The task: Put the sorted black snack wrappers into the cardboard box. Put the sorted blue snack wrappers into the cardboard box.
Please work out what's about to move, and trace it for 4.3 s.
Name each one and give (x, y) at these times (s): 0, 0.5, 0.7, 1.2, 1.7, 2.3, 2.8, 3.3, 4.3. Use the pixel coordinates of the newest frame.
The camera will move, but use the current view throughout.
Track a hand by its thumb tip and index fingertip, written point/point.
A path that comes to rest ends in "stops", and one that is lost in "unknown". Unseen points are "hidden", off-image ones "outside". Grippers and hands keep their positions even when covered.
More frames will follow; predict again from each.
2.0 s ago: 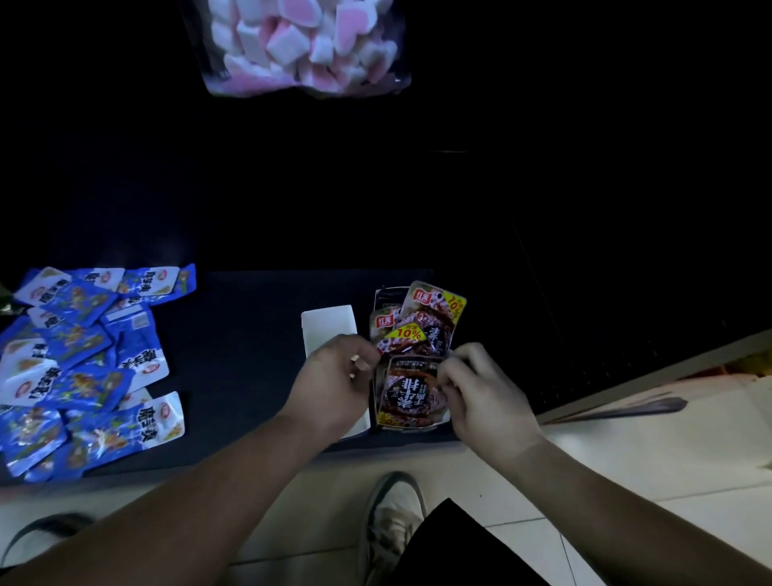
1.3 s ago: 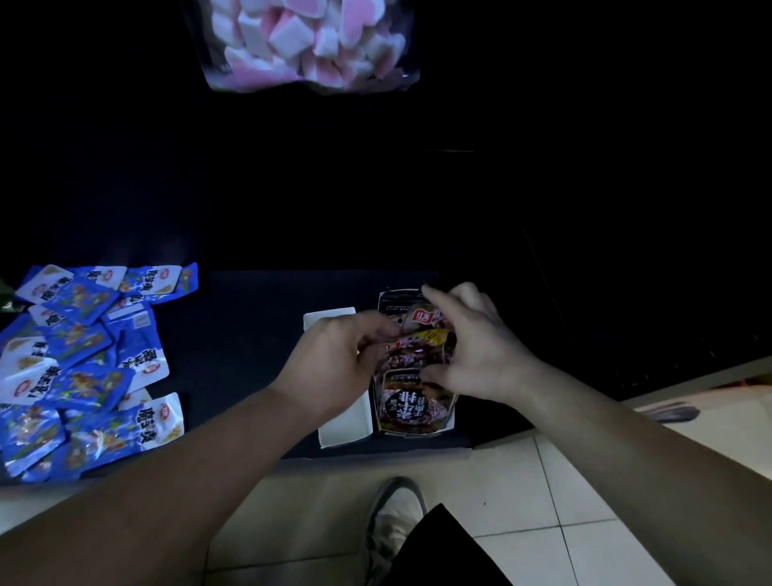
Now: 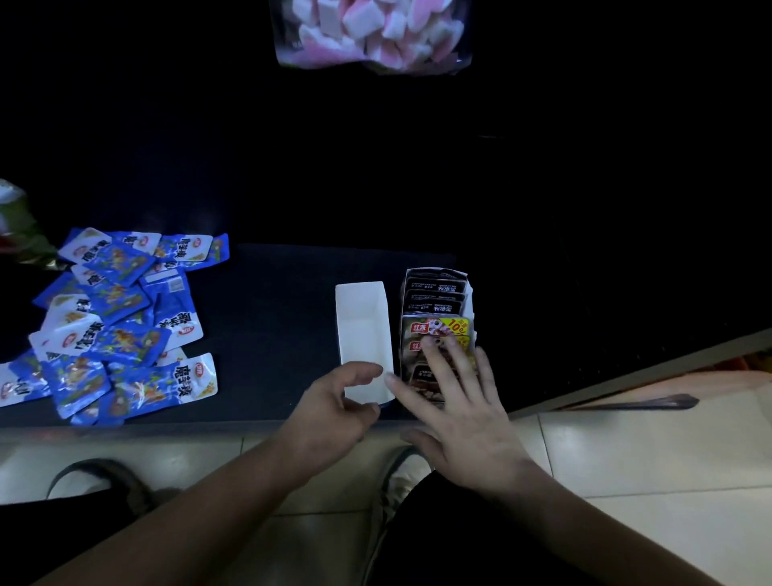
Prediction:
black cardboard snack box: (437, 329) (435, 328) (436, 326) (437, 325) (438, 325) (433, 312) (433, 312) hidden hidden
white and blue cardboard box: (364, 341) (364, 341) (364, 341) (362, 344) (361, 346) (291, 342) stops
bunch of blue snack packets: (111, 304) (111, 304) (111, 304) (111, 304) (111, 304) (111, 304) (111, 304) (131, 308) (160, 321)
left hand: (378, 405)/(385, 370) (359, 415)/(367, 380) (351, 411)/(358, 376) (350, 419)/(359, 383) (342, 396)/(350, 360) (186, 383)/(191, 341) (109, 365)/(99, 329) (147, 370)/(89, 312) (147, 388)/(104, 326)
right hand: (408, 438)/(397, 368) (434, 398)/(414, 319) (455, 389)/(426, 313) (425, 377)/(453, 303) (426, 367)/(431, 316) (201, 380)/(238, 349) (116, 357)/(135, 344) (104, 289)/(111, 258) (125, 323)/(133, 278)

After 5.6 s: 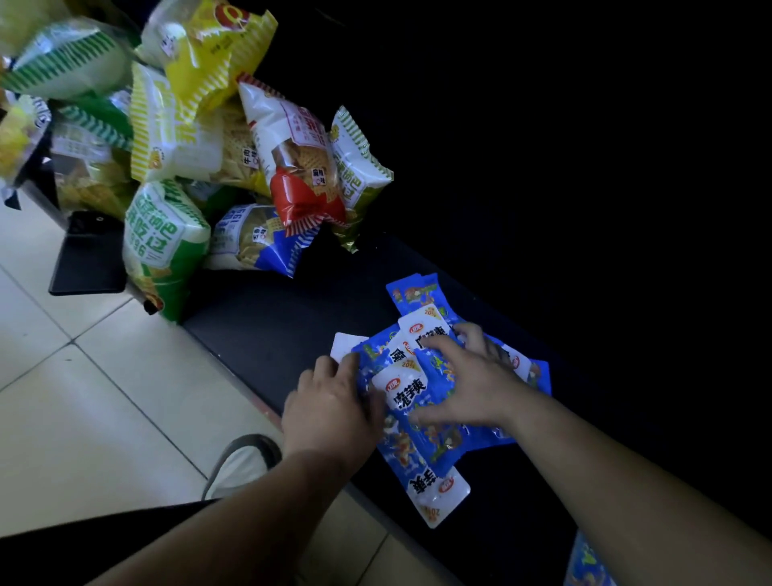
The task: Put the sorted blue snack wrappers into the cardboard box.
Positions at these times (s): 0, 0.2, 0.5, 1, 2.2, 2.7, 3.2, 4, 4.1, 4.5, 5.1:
bunch of blue snack packets: (420, 377) (425, 378) (425, 378) (418, 383) (426, 364) (432, 351) (485, 339) (543, 323) (575, 351) outside outside
left hand: (380, 387)/(356, 351) (398, 408)/(364, 363) (391, 395)/(374, 366) (372, 384)/(339, 347) (403, 378)/(397, 325) (428, 372)/(430, 320) (446, 365)/(476, 316) (489, 341)/(504, 305) (522, 376)/(545, 336) outside outside
right hand: (413, 415)/(422, 346) (417, 372)/(429, 315) (413, 373)/(427, 311) (422, 389)/(445, 324) (416, 372)/(421, 330) (429, 352)/(427, 308) (479, 350)/(500, 274) (541, 340)/(550, 241) (570, 368)/(588, 271) outside outside

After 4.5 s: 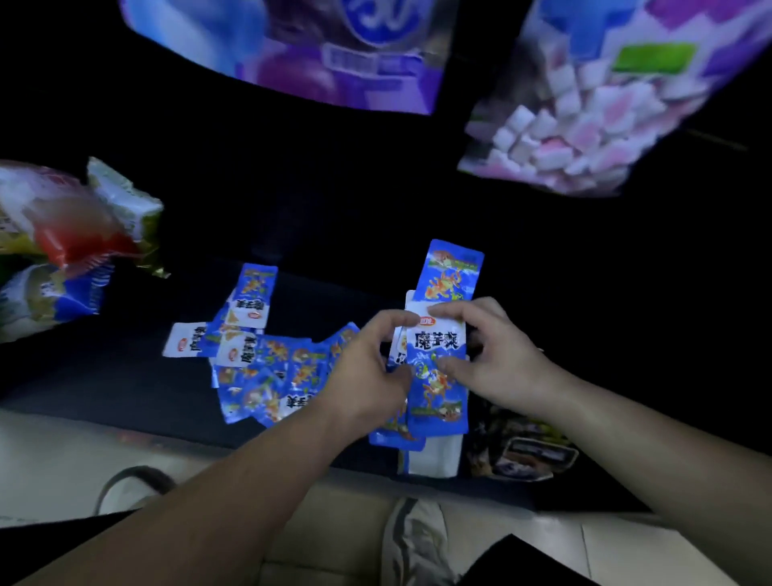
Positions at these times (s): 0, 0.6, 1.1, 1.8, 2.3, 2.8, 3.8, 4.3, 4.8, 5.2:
white and blue cardboard box: (432, 445) (432, 445) (432, 445) (428, 409) (417, 390) (414, 393) (422, 401) (418, 407) stops
bunch of blue snack packets: (437, 344) (480, 363) (471, 370) (444, 380) (422, 359) (428, 366) (426, 370) (418, 353) stops
left hand: (407, 367)/(422, 325) (452, 399)/(473, 358) (428, 409)/(461, 384) (419, 447)/(439, 397) (426, 428)/(450, 377) (430, 398)/(427, 384) (432, 380)/(440, 385) (361, 385)/(369, 384) (224, 384)/(217, 371) (253, 386)/(239, 369)
right hand: (439, 361)/(434, 316) (482, 384)/(479, 339) (477, 392)/(472, 353) (468, 389)/(469, 367) (445, 383)/(447, 331) (436, 376)/(429, 348) (438, 372)/(426, 349) (387, 357)/(387, 343) (328, 417)/(304, 331) (312, 380)/(323, 317)

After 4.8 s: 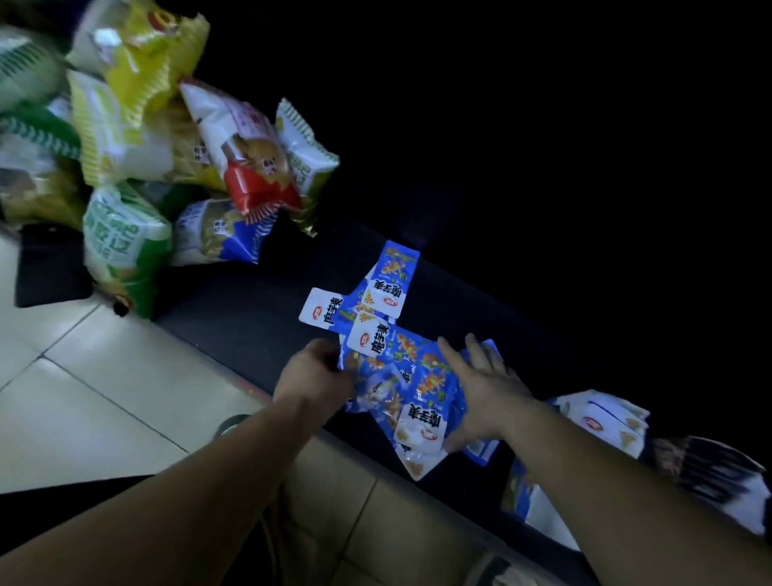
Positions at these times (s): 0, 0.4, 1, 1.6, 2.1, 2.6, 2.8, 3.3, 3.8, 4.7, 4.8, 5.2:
bunch of blue snack packets: (404, 381) (413, 367) (398, 354) (393, 355) (399, 357) (400, 362) (406, 378) (403, 365) (407, 376) (410, 377) (407, 378) (397, 381)
left hand: (355, 374)/(351, 356) (380, 382)/(367, 358) (370, 378)/(371, 369) (356, 335)/(344, 296) (368, 323)/(358, 317) (382, 362)/(379, 340) (390, 389)/(374, 388) (347, 345)/(352, 306) (373, 367)/(360, 348) (393, 404)/(368, 395) (390, 402)/(368, 388) (348, 360)/(345, 344)
right hand: (450, 445)/(443, 337) (437, 394)/(462, 325) (408, 360)/(432, 315) (398, 382)/(392, 299) (394, 402)/(415, 308) (395, 401)/(415, 322) (406, 429)/(418, 330) (396, 389)/(423, 318) (412, 356)/(441, 329) (400, 358)/(437, 312) (390, 362)/(432, 310) (389, 373)/(420, 304)

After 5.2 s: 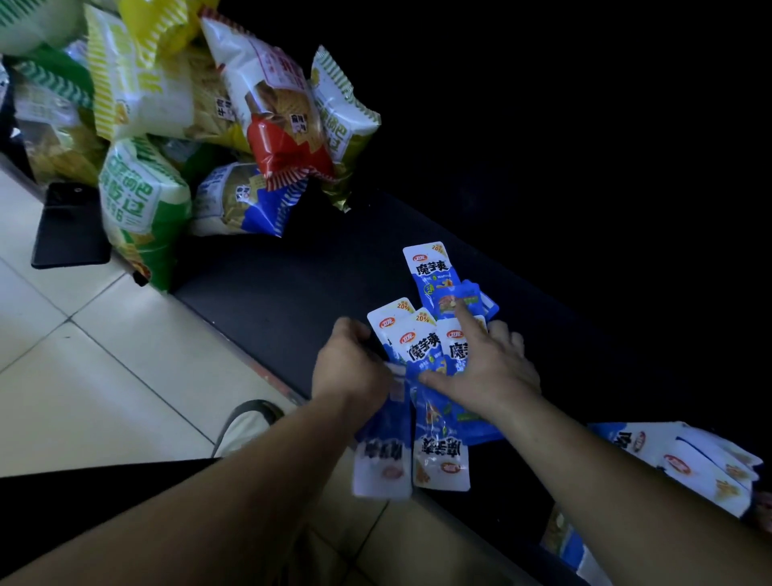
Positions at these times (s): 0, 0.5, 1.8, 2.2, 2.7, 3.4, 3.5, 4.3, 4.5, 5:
bunch of blue snack packets: (428, 381) (441, 373) (491, 321) (659, 437) outside (744, 482) (746, 489) (637, 480) (639, 482) (668, 521)
left hand: (374, 354)/(372, 336) (388, 352)/(381, 333) (482, 301)/(517, 272) (689, 417)/(762, 385) (713, 491)/outside outside/(668, 549) outside/(659, 547) (604, 549)/(631, 529) (627, 542)/(634, 501) (663, 557)/(730, 556)
right hand: (420, 373)/(463, 296) (438, 354)/(459, 303) (529, 303)/(556, 246) (715, 460)/outside outside outside outside (669, 547)/(705, 503) (666, 548)/(709, 519) (675, 568)/(759, 573)

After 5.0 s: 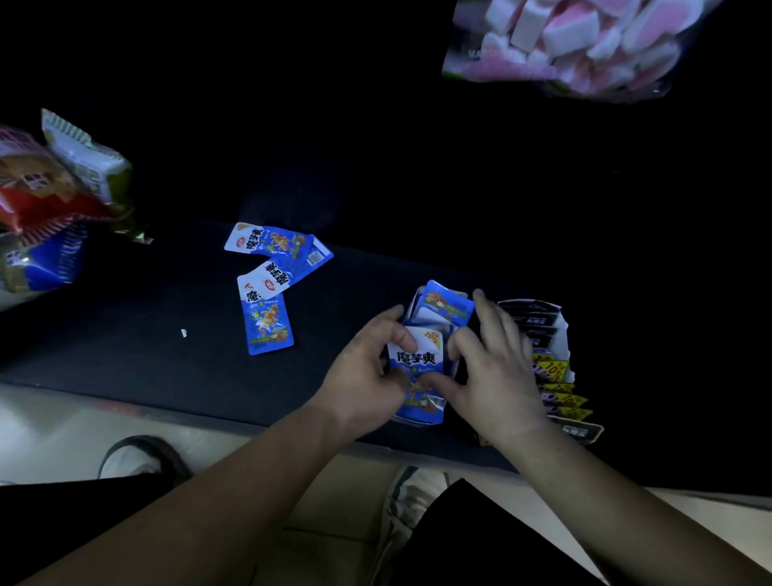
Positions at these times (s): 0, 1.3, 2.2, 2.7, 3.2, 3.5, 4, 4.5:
bunch of blue snack packets: (423, 356) (440, 333) stops
single blue snack packet: (265, 314) (265, 314) (244, 321) (247, 325) (232, 328) (242, 326) (282, 323) (398, 376)
pair of blue snack packets: (282, 251) (282, 251) (297, 274) (304, 322) (303, 341) (309, 335) (340, 315) (494, 366)
left hand: (400, 374)/(417, 350) (294, 360)/(292, 336) (236, 363)/(233, 363) (236, 346)/(229, 320) (209, 340)/(208, 330) (216, 339)/(226, 316) (256, 337)/(265, 301) (384, 384)/(400, 359)
right hand: (425, 380)/(457, 356) (331, 359)/(337, 324) (281, 303)/(286, 288) (296, 330)/(306, 306) (307, 359)/(305, 332) (313, 345)/(300, 333) (356, 310)/(327, 287) (509, 364)/(509, 331)

